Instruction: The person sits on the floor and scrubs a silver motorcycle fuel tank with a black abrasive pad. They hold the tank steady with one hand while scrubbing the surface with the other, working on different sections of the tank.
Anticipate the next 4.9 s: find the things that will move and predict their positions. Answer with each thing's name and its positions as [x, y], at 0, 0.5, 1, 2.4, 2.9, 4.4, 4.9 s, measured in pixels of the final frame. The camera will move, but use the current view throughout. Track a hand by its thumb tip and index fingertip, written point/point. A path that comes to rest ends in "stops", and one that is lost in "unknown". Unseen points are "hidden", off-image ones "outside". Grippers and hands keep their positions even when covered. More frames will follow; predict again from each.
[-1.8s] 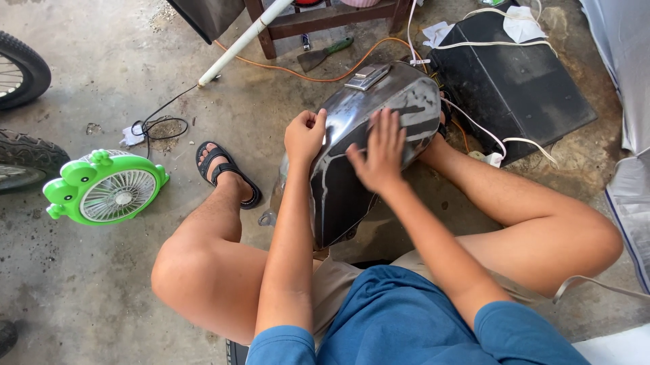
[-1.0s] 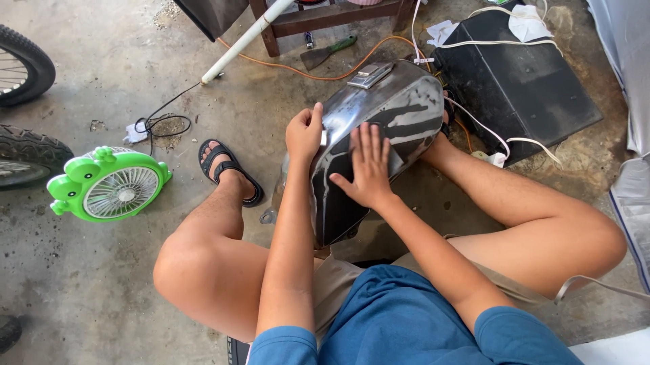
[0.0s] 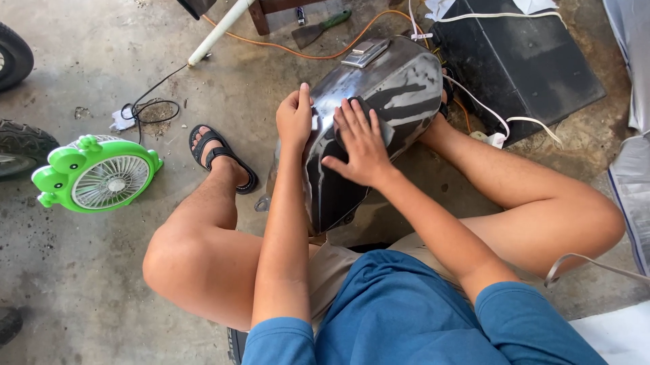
black abrasive pad: [366, 127] [404, 108] [400, 119] [427, 118] [408, 135] [423, 120] [420, 129]
right hand: [322, 157]/[340, 107] [365, 123]/[390, 88] [355, 139]/[381, 100] [399, 116]/[431, 96] [382, 132]/[414, 103] [394, 116]/[427, 95] [389, 126]/[422, 103]

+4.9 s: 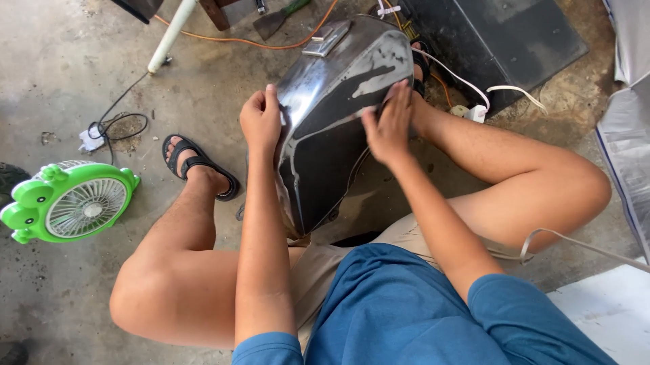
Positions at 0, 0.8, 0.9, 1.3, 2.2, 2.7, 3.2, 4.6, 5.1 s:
black abrasive pad: [396, 109] [389, 114] [404, 101] [401, 95] [373, 124] [384, 107] [400, 96] [391, 96] [371, 124]
right hand: [364, 110]/[396, 81] [355, 119]/[389, 84] [371, 100]/[400, 70] [362, 98]/[391, 67] [334, 135]/[365, 95] [347, 117]/[377, 78] [368, 97]/[395, 69] [353, 106]/[379, 71] [333, 140]/[360, 97]

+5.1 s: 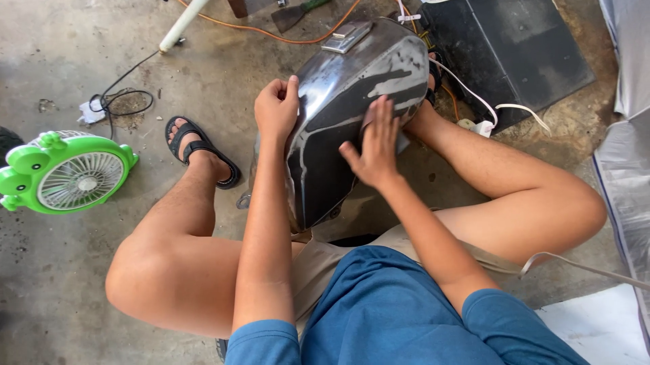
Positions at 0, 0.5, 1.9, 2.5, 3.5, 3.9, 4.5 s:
black abrasive pad: [383, 127] [392, 117] [384, 123] [377, 136] [374, 126] [351, 137] [367, 107]
left hand: [292, 81]/[294, 101] [292, 83]/[295, 102] [290, 82]/[294, 103] [290, 79]/[293, 100] [297, 82]/[294, 99] [296, 81]/[294, 99] [260, 77]/[289, 91]
right hand: [344, 138]/[375, 99] [351, 126]/[382, 88] [343, 132]/[371, 94] [344, 139]/[376, 102] [327, 142]/[362, 103] [311, 158]/[340, 112] [319, 127]/[351, 85]

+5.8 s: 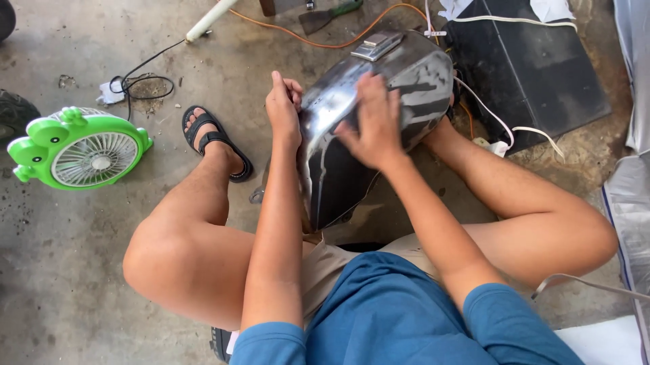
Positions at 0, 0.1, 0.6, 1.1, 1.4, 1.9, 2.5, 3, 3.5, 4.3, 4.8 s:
black abrasive pad: [378, 105] [398, 89] [355, 120] [376, 102] [378, 101] [415, 85] [412, 96] [432, 84] [433, 84] [433, 80] [409, 105]
left hand: [272, 73]/[299, 89] [274, 73]/[301, 91] [272, 72]/[300, 90] [275, 72]/[302, 91] [277, 70]/[303, 88] [283, 69]/[307, 91] [295, 67]/[311, 90] [301, 67]/[312, 91] [309, 68]/[316, 92] [299, 69]/[309, 93] [318, 74]/[321, 96]
right hand: [341, 124]/[362, 81] [350, 107]/[379, 68] [315, 150]/[332, 94] [339, 130]/[355, 76] [345, 124]/[364, 69] [382, 94]/[402, 56] [381, 101]/[413, 62] [395, 89]/[421, 60] [395, 82]/[430, 61] [397, 81]/[431, 58] [370, 116]/[402, 78]

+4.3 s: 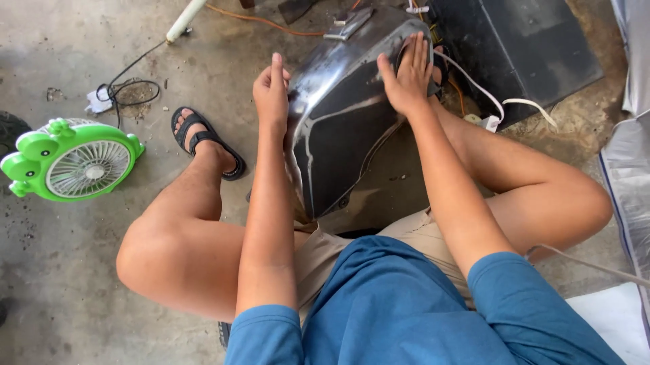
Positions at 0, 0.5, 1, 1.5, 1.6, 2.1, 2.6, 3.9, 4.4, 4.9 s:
black abrasive pad: [413, 61] [391, 88] [404, 72] [372, 104] [370, 108] [388, 96] [387, 107] [355, 85] [391, 71] [344, 102]
left hand: [276, 61]/[289, 85] [295, 64]/[302, 87] [303, 65]/[302, 90] [306, 62]/[307, 91] [307, 63]/[306, 94] [304, 66]/[305, 92] [307, 70]/[306, 95] [281, 60]/[308, 86] [275, 63]/[306, 85] [268, 62]/[302, 81]
right hand: [377, 65]/[409, 39] [353, 103]/[381, 61] [358, 76]/[397, 48] [329, 129]/[357, 78] [329, 140]/[350, 87] [389, 104]/[384, 80] [386, 100]/[381, 92] [326, 115]/[331, 66] [351, 85]/[374, 49] [310, 134]/[323, 77]

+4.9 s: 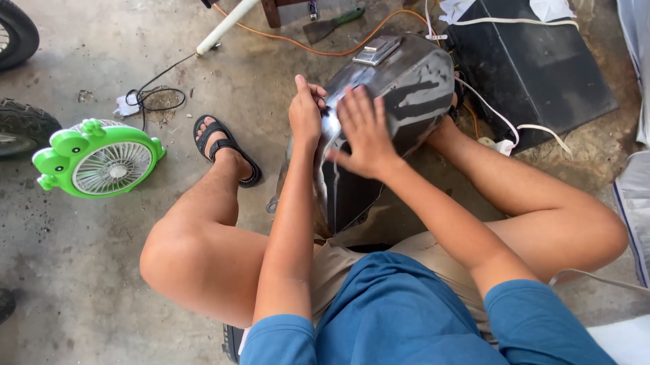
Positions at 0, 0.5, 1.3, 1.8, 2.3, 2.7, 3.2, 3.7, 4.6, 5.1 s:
black abrasive pad: [365, 117] [391, 112] [417, 109] [404, 133] [405, 125] [412, 118] [419, 110] [399, 132] [419, 115] [425, 113]
left hand: [296, 76]/[326, 95] [307, 80]/[328, 101] [335, 94]/[325, 107] [340, 88]/[328, 111] stops
right hand: [330, 146]/[347, 92] [357, 139]/[372, 93] [379, 122]/[406, 89] [368, 144]/[399, 106] [368, 139]/[398, 98] [375, 128]/[404, 91] [381, 118]/[414, 85] [366, 142]/[395, 103] [384, 121]/[416, 89] [393, 112]/[423, 89]

